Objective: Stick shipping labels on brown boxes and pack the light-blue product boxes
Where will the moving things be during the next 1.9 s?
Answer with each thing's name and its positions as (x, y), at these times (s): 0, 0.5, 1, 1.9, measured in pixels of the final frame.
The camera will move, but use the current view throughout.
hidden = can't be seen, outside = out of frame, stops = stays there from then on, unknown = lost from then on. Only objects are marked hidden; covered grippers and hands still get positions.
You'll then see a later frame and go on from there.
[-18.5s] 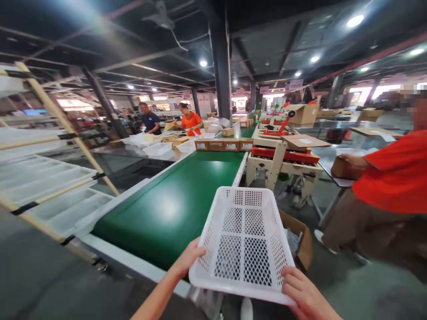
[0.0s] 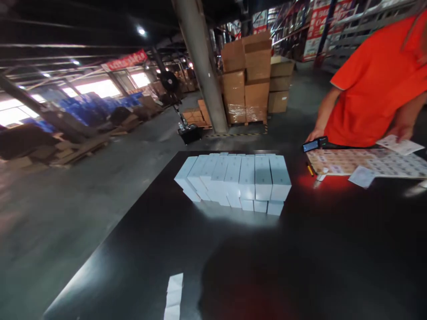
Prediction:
light-blue product box: (280, 177) (280, 177) (280, 177) (342, 228)

